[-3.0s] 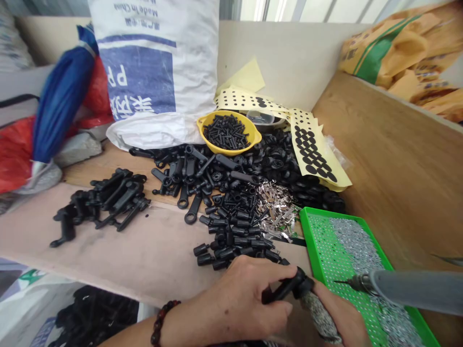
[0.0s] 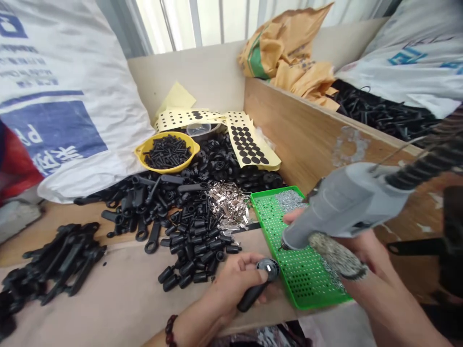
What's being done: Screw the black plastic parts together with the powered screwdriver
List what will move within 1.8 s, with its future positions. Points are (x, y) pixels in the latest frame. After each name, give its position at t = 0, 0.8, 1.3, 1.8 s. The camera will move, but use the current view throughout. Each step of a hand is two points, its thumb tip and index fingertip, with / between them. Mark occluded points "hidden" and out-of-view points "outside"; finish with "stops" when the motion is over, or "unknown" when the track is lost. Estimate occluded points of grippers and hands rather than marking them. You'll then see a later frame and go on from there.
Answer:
grey powered screwdriver: (344, 204) (393, 253) (395, 265) (369, 281)
hand tool with cloth-wrapped handle: (337, 256) (336, 279) (337, 287) (401, 306)
black plastic handle assembly: (259, 281) (270, 276) stops
left hand: (269, 277)/(269, 266) (280, 272)/(281, 265) stops
right hand: (325, 246)/(302, 216) (352, 248)/(313, 238) (352, 258)/(319, 248) (396, 268)/(357, 241)

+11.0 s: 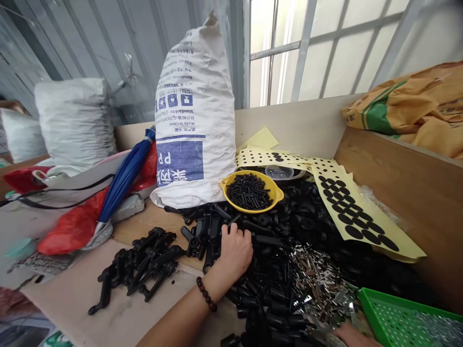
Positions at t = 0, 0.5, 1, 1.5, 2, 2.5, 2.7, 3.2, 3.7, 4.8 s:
round black plastic base: hidden (266, 251) (315, 314) (321, 317) (330, 340) (332, 338) outside outside outside outside
left hand: (249, 243)/(247, 242) (272, 259)/(273, 244) (310, 303)/(322, 301) (337, 333)/(319, 303) outside/(343, 334) outside/(341, 332) outside/(348, 344) outside outside outside

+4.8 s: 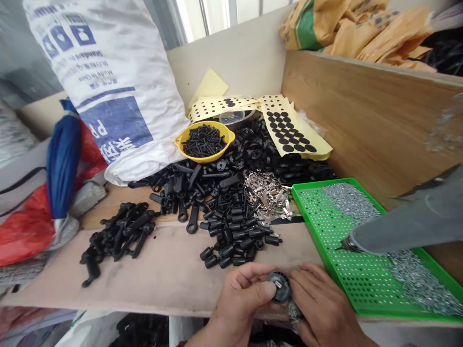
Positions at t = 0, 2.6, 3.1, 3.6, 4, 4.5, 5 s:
hand tool with cloth-wrapped handle: (294, 309) hidden hidden (324, 293) (324, 291) (325, 273) (325, 271)
round black plastic base: (278, 286) hidden hidden (299, 276) (299, 273) (302, 262) (306, 262)
short black plastic sleeve: hidden (203, 255) (264, 265) (279, 270) (284, 271) (287, 259) (291, 262)
left hand: (279, 287)/(274, 272) (204, 259)/(209, 253) (263, 267)/(275, 260) (275, 268)/(291, 269) (284, 266)/(296, 274) (283, 262)/(295, 264) (283, 260)/(294, 265)

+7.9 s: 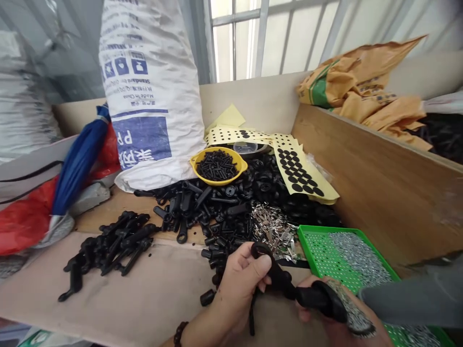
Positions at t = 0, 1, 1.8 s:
hand tool with cloth-wrapped handle: hidden (343, 307) (331, 312)
round black plastic base: hidden (324, 291) (315, 296)
black plastic lever arm: (273, 270) (294, 301) (289, 306)
left hand: (277, 258)/(272, 256) (306, 328)/(303, 271) (302, 324)/(318, 305)

